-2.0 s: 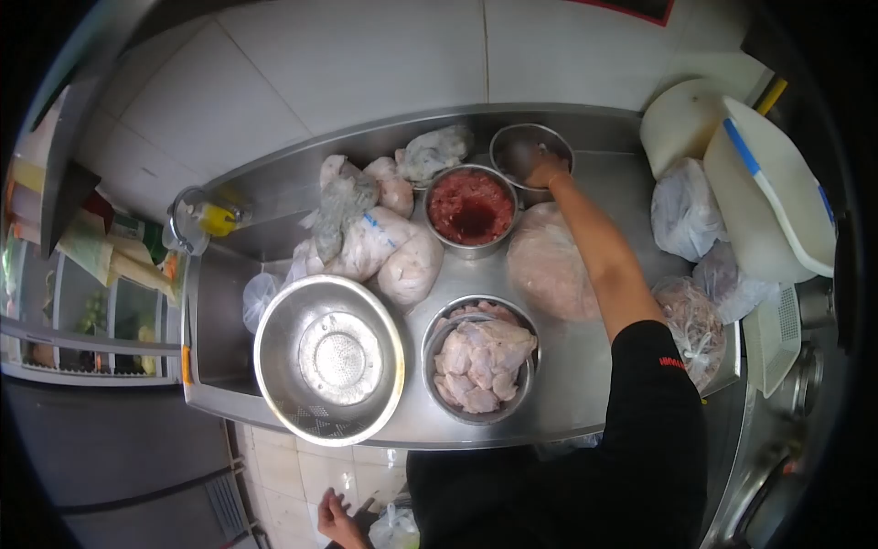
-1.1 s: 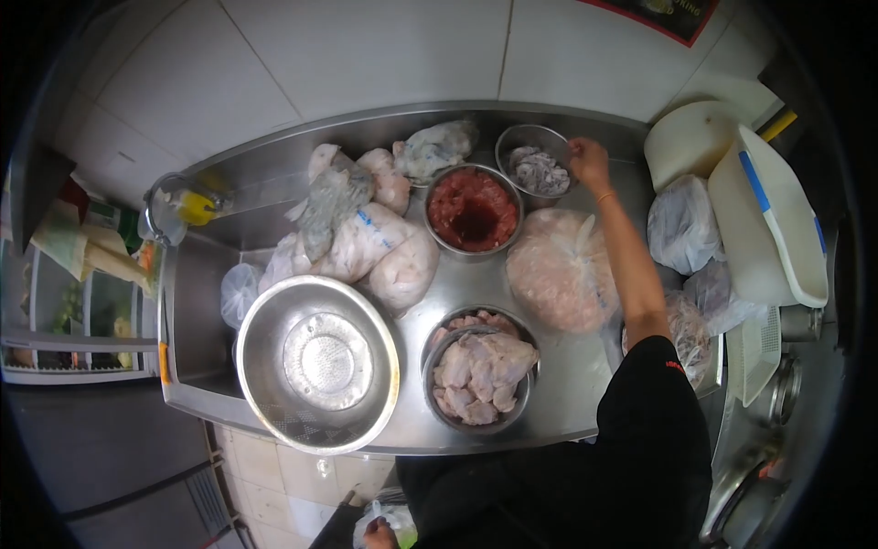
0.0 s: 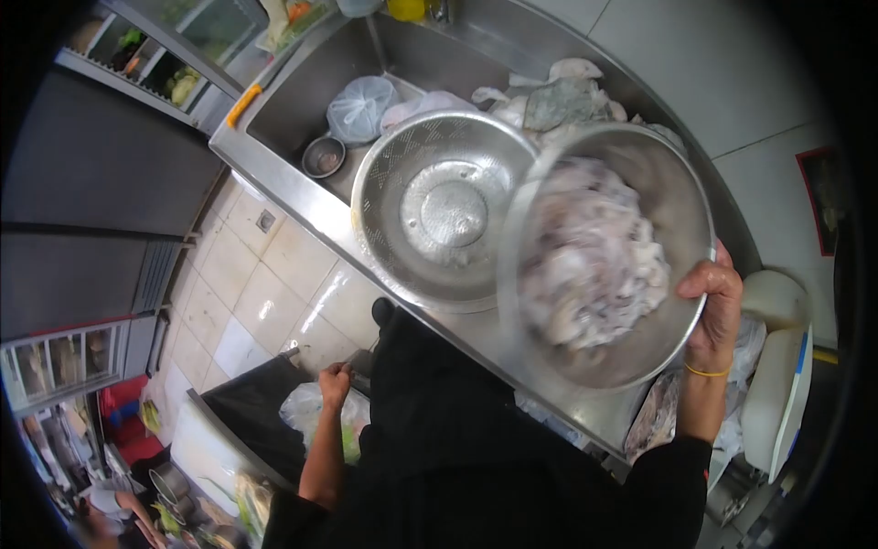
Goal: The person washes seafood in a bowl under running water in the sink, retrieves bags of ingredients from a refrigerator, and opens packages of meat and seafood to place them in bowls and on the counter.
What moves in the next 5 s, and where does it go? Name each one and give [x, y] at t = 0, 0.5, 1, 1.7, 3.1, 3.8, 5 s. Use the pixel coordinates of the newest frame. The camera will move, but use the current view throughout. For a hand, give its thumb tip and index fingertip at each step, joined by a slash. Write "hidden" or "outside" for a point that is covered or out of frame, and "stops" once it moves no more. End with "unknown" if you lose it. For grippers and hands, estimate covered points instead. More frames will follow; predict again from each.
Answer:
small steel pot: [608, 255] [167, 257] [223, 173] [217, 152] [454, 164] [391, 76] [363, 186]
large steel colander: [446, 210] [446, 210] [446, 210] [446, 210] [446, 210] [462, 212] [384, 120]
pile of raw squid pieces: [593, 255] [174, 252] [232, 178] [224, 154] hidden [445, 207] [374, 108]
left hand: [347, 365]/[350, 366] [286, 386]/[291, 385] [197, 278]/[209, 274] [202, 181]/[203, 179] [406, 158]/[418, 91] [356, 98]/[364, 85] [325, 122]/[329, 122]
right hand: [693, 278]/[678, 220] [192, 220]/[196, 187] [254, 173]/[258, 164] [244, 147]/[245, 142] [506, 216]/[501, 187] [495, 228]/[501, 232] [423, 149]/[429, 150]

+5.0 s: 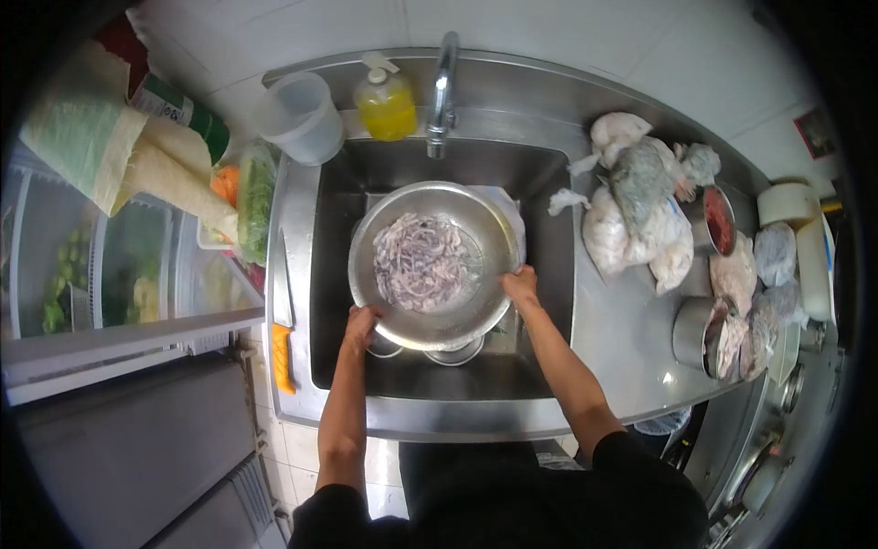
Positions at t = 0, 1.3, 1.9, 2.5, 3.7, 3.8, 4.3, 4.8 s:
large steel colander: [435, 265] [425, 247] stops
pile of raw squid pieces: [420, 261] [413, 238] [406, 240] [412, 245] [413, 249] [411, 253] [406, 245] [403, 241]
left hand: [381, 310]/[380, 304] [412, 269]/[385, 266] [397, 241]/[401, 248] [414, 259]/[423, 254] [416, 255]/[427, 253] [418, 258]/[427, 259] [415, 241]/[431, 237] [424, 220]/[422, 229]
right hand: [504, 279]/[506, 274] [476, 264]/[490, 225] [406, 254]/[407, 225] [420, 240]/[437, 248] [420, 247]/[427, 240] [424, 237]/[434, 237] [431, 223]/[427, 236] [438, 227]/[443, 228]

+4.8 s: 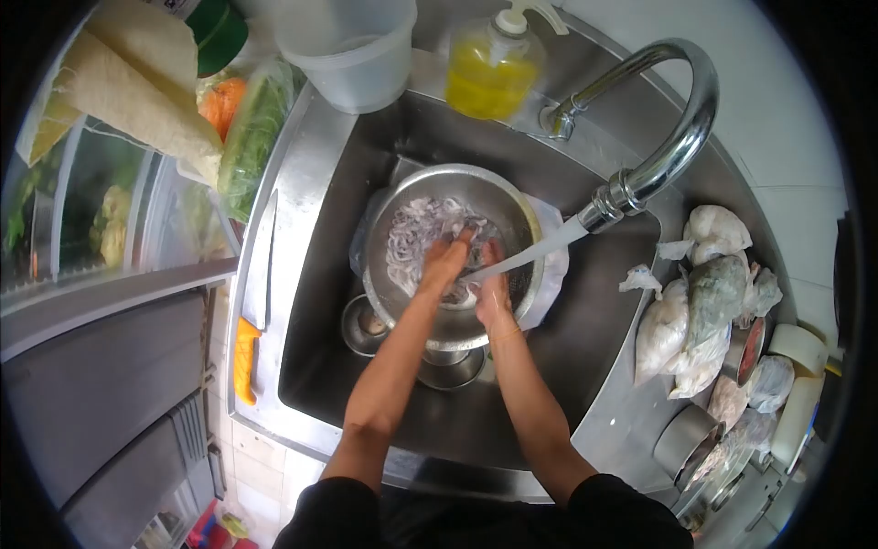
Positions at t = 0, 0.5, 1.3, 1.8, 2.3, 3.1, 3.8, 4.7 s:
left hand: [471, 232]/[460, 234] [437, 233]/[456, 239] [460, 256]/[476, 259] [465, 222]/[459, 226] [440, 246]/[453, 252] [466, 259]/[484, 259] [436, 244]/[452, 248] [456, 251]/[476, 254]
right hand: [484, 246]/[485, 242] [438, 242]/[446, 229] [468, 246]/[456, 247] [493, 240]/[496, 232] [455, 242]/[463, 246] [485, 230]/[472, 239] [450, 241]/[459, 245] [472, 252]/[466, 248]

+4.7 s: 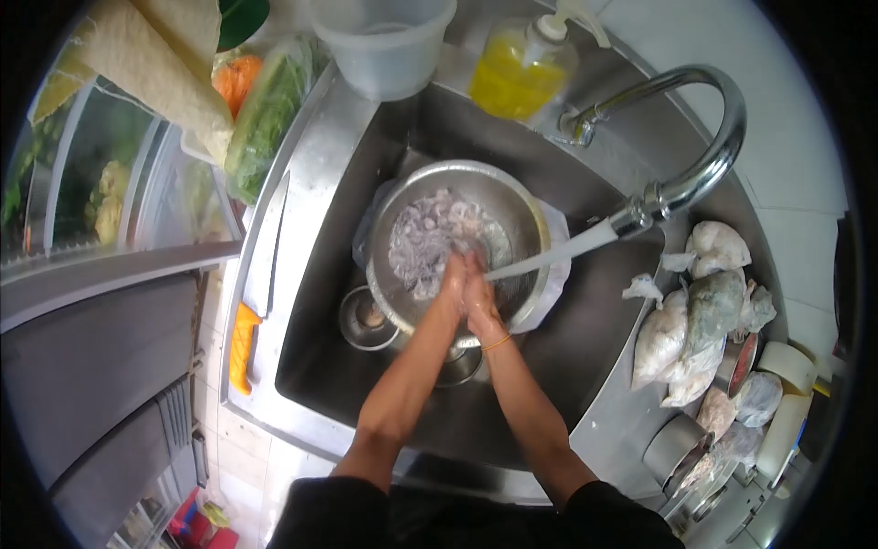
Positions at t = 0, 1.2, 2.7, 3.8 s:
left hand: [462, 248]/[482, 252] [426, 223]/[448, 225] [433, 242]/[437, 239] [445, 251]/[460, 250]
right hand: [481, 250]/[474, 246] [439, 235]/[452, 228] [462, 221]/[478, 207] [481, 247]/[486, 253]

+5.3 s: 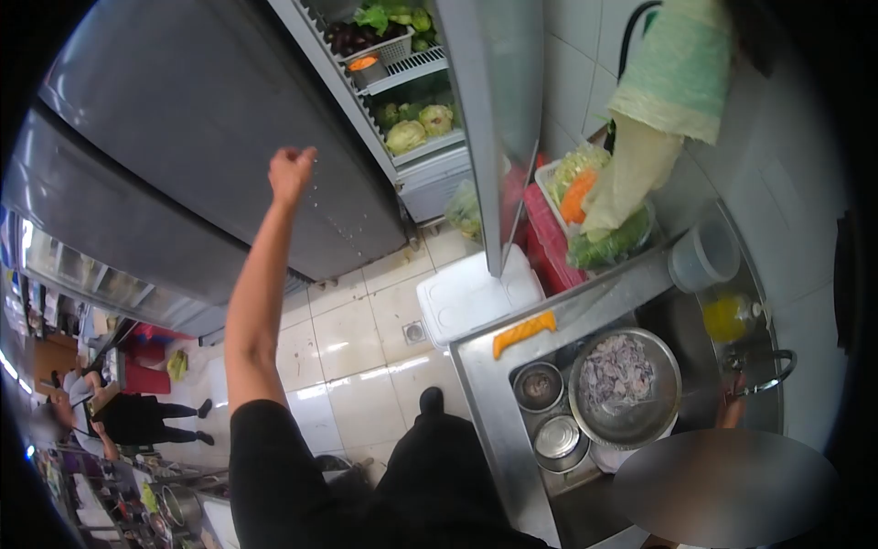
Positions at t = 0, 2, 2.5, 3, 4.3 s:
clear labeled bag of frozen seafood: hidden [310, 107] hidden hidden [297, 143]

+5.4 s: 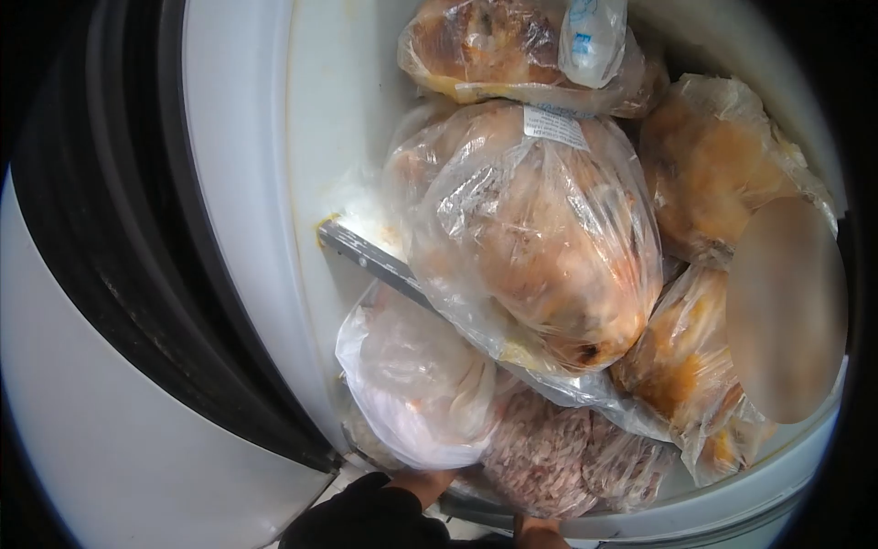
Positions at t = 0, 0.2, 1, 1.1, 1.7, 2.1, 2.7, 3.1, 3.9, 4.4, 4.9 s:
clear labeled bag of frozen seafood: hidden hidden [461, 485] [446, 501] [391, 541] [365, 544] outside hidden hidden hidden hidden
left hand: [497, 449]/[494, 453] [498, 449]/[495, 454] [444, 537]/[416, 503] outside/[400, 515] outside outside outside unknown
right hand: [511, 501]/[520, 487] [510, 489]/[519, 475] [484, 461]/[487, 447] [474, 472]/[469, 459] outside/[390, 543] outside/[371, 548] outside unknown

